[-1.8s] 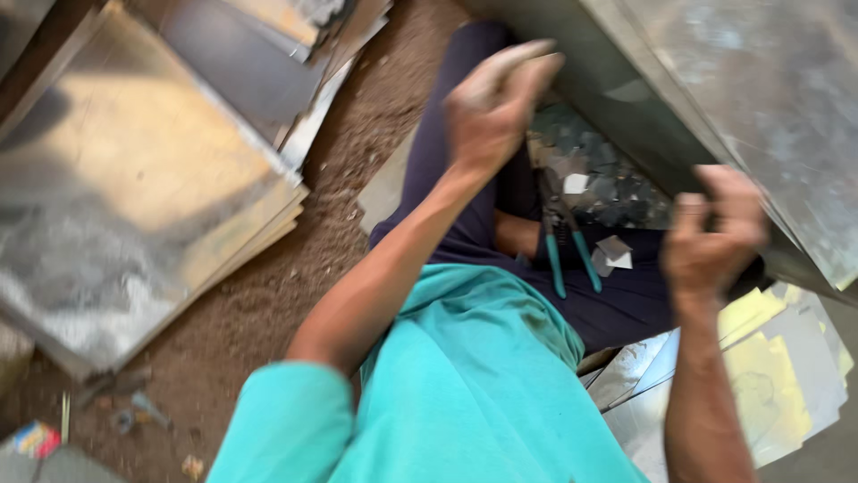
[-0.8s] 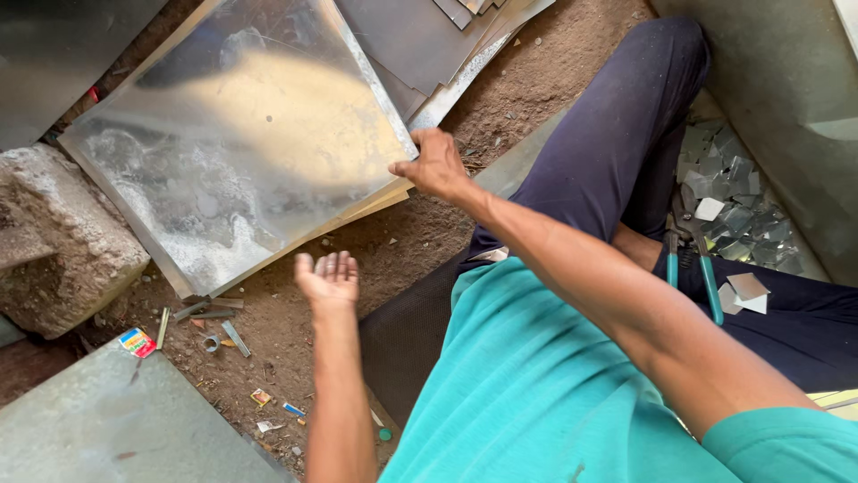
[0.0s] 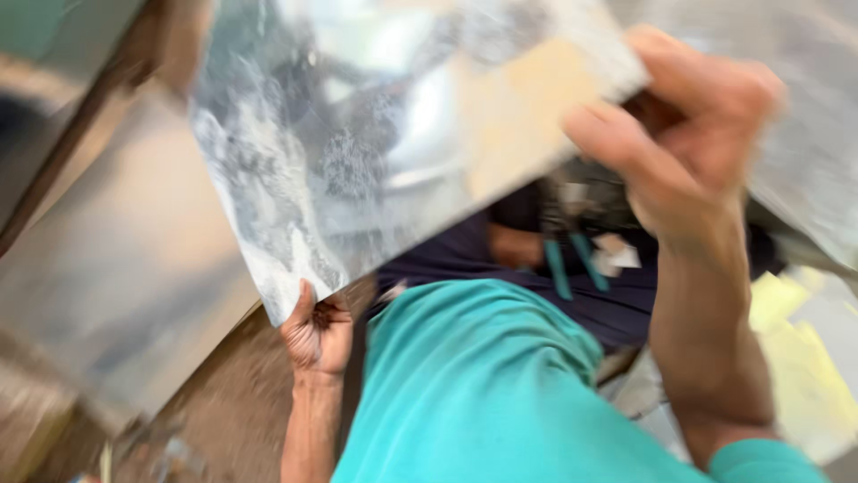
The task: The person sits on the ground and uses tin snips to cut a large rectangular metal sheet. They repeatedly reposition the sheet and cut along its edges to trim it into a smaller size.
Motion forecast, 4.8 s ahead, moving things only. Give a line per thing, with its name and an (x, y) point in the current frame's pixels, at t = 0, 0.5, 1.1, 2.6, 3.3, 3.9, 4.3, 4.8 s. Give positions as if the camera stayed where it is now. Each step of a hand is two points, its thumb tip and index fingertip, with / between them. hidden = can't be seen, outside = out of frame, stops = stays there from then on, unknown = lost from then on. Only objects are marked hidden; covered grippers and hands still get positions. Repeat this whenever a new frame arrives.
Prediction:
metal sheet with heavy white mottling: (395, 114) (739, 44) (749, 34) (488, 27) (488, 27) (488, 27) (488, 27) hidden
smooth shiny metal sheet: (127, 262) (127, 262) (127, 262) (127, 262) (34, 318) (103, 263) (395, 119) outside
left hand: (302, 284)/(299, 267) (546, 87)/(537, 99) (554, 91)/(544, 113) (468, 166)/(467, 156) (261, 301)/(270, 298) (187, 407)/(215, 362) (309, 240)/(320, 237) (630, 94)/(608, 118)
right hand: (595, 110)/(595, 83) (777, 256)/(775, 270) (802, 258)/(788, 272) (728, 115)/(730, 104) (256, 262)/(253, 207) (243, 266)/(232, 245) (612, 228)/(628, 188) (857, 217)/outside

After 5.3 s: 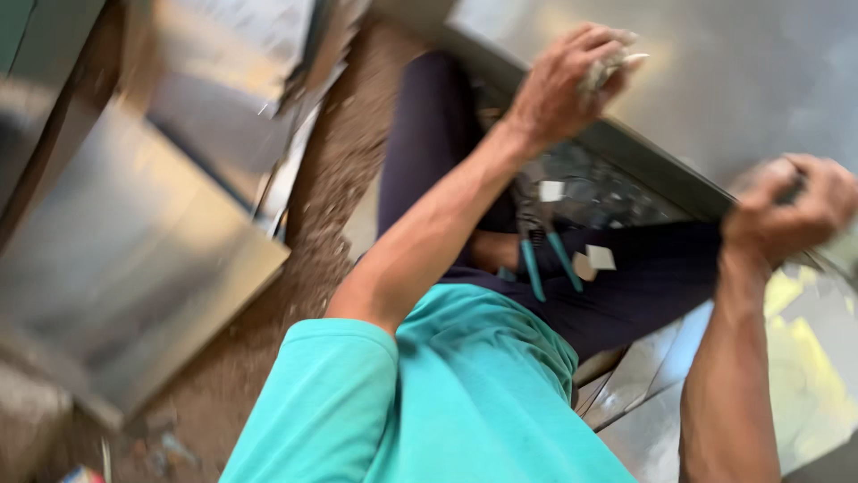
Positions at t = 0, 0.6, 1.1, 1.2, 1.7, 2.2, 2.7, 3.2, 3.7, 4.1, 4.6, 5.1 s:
shiny metal sheet with scribed lines: (121, 255) (121, 255) (89, 243) (105, 251) (103, 226) (276, 167) (762, 75) outside (684, 59) (684, 59) (684, 59) hidden
gray metal sheet with white patches: hidden hidden hidden hidden (219, 194) (219, 194) (219, 194) (219, 194) (219, 194) outside (595, 71) outside
left hand: (627, 73)/(619, 61) (284, 242)/(301, 234) (276, 246)/(286, 247) (273, 245)/(289, 243) (285, 241)/(308, 240) (269, 291)/(293, 280) (567, 89)/(553, 114) (749, 59)/(728, 52) (273, 187)/(289, 181) (130, 189)/(139, 194) (606, 263)/(616, 249) (811, 164)/(804, 132)
right hand: (787, 183)/(782, 179) (401, 208)/(384, 187) (400, 219)/(383, 201) (389, 215)/(372, 197) (266, 228)/(275, 220) (426, 237)/(432, 228) outside outside/(851, 204) (723, 161)/(749, 149) (424, 199)/(416, 169) (710, 262)/(728, 169) outside

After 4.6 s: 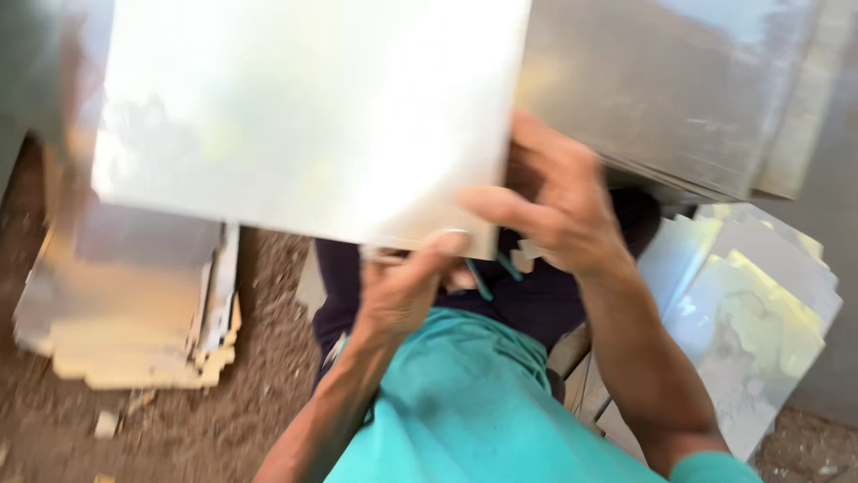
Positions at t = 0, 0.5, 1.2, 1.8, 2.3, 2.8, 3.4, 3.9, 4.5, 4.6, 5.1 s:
gray metal sheet with white patches: (308, 107) (680, 23) (716, 16) (705, 74) (705, 74) (705, 74) (705, 48) (629, 56) (603, 61) (606, 60) (592, 47)
teal-handled tin snips: (489, 268) (489, 268) (489, 268) (500, 234) (621, 233) (663, 249) (669, 253) (536, 194) stops
left hand: (449, 238)/(455, 223) (574, 86)/(559, 65) (583, 59)/(566, 21) (474, 226)/(477, 220) (484, 267)/(506, 255) (550, 179)/(552, 147) (516, 106)/(515, 118) (505, 138)/(508, 142) (506, 141)/(508, 142) (508, 141)/(510, 143) (492, 67)/(484, 116)
right hand: (488, 202)/(473, 126) (771, 120)/(782, 92) (702, 102)/(701, 94) (485, 249)/(502, 223) (607, 252)/(578, 251) (614, 329)/(593, 288) (580, 294)/(579, 275) (539, 294)/(510, 255) (543, 276)/(527, 264) (545, 273)/(534, 270) (560, 272)/(546, 267)

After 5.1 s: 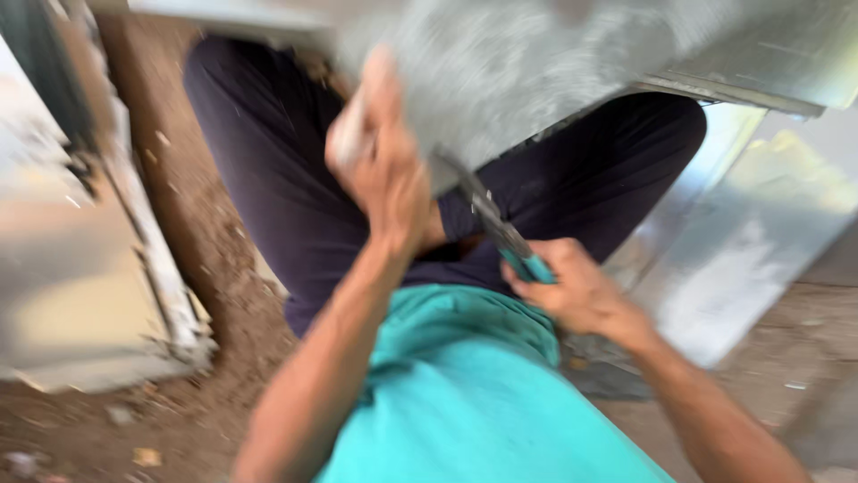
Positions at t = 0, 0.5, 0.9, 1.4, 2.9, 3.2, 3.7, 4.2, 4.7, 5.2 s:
gray metal sheet with white patches: (536, 60) (455, 63) (466, 72) (432, 54) (543, 110) (552, 131) (419, 90) (414, 87) (393, 57) (380, 121)
teal-handled tin snips: (493, 221) (587, 226) (588, 225) (596, 222) (492, 246) (505, 238) (591, 228) (591, 213) (613, 199) (572, 238)
left hand: (399, 60)/(406, 123) (576, 159)/(574, 154) (567, 167)/(565, 161) (585, 139)/(577, 155) (445, 197)/(443, 195) (433, 69)/(428, 132) (570, 148)/(568, 147) (573, 150)/(569, 142) (608, 109)/(597, 119) (90, 172)/(111, 164)
right hand: (530, 290)/(515, 281) (552, 311)/(535, 262) (557, 301)/(543, 274) (577, 293)/(573, 282) (521, 315)/(509, 304) (529, 306)/(525, 303) (553, 302)/(541, 260) (555, 283)/(543, 261) (595, 265)/(597, 251) (560, 304)/(553, 302)

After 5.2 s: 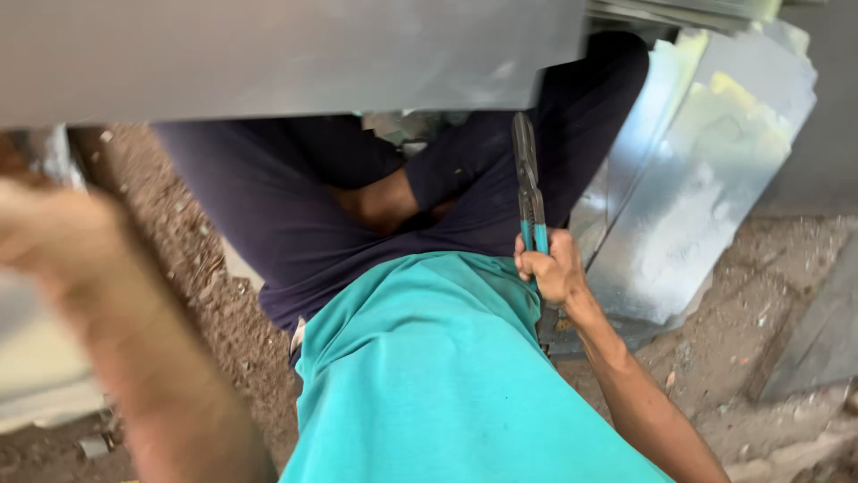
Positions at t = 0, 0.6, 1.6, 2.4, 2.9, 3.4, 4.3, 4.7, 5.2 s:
gray metal sheet with white patches: (282, 54) (445, 42) (433, 50) (436, 36) (449, 21) outside (585, 40) (575, 40) (386, 22)
teal-handled tin snips: (530, 195) (424, 192) (447, 178) (549, 206) (559, 204) (561, 217) (475, 181) (480, 183) (575, 209)
left hand: outside (328, 144)/(333, 130) (282, 29)/(310, 95) (555, 139)/(548, 136) (592, 90)/(571, 99) (321, 14)/(353, 26) (432, 114)/(431, 106) (430, 104)/(424, 106) (505, 122)/(490, 152)
right hand: (524, 264)/(518, 262) (450, 284)/(413, 247) (492, 264)/(466, 252) (525, 273)/(510, 246) (554, 262)/(549, 254) (547, 271)/(541, 272) (481, 276)/(456, 230) (478, 259)/(478, 265) (552, 277)/(538, 250)

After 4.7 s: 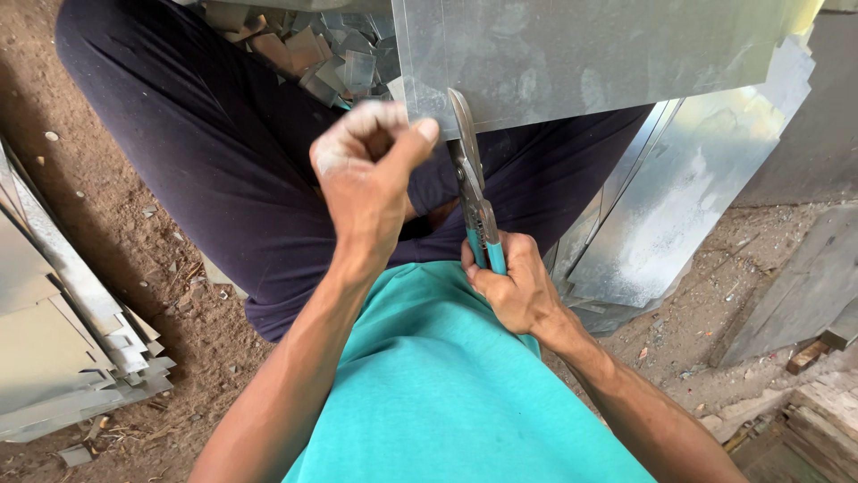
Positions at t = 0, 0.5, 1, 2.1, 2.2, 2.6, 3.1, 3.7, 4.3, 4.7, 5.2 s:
gray metal sheet with white patches: (583, 54) (375, 21) (356, 42) outside outside hidden hidden hidden hidden hidden hidden
teal-handled tin snips: (476, 195) (572, 218) (543, 190) (534, 203) (520, 194) (515, 192) (509, 197) (453, 199) (450, 209) (452, 189) (442, 174)
left hand: (426, 118)/(420, 119) (501, 130)/(485, 160) (534, 122)/(528, 115) (465, 93)/(469, 96) (464, 48)/(462, 48) outside (277, 2)/outside (239, 12)/(267, 39) outside/(262, 1) (366, 91)/(373, 103) (386, 113)/(387, 101)
right hand: (474, 275)/(474, 280) (548, 289)/(533, 259) (514, 262)/(501, 216) (520, 255)/(514, 250) (510, 249)/(506, 245) (504, 243)/(499, 234) (503, 250)/(495, 240) (469, 268)/(458, 267) (464, 265)/(455, 265) (469, 270)/(456, 259) (455, 260)/(426, 212)

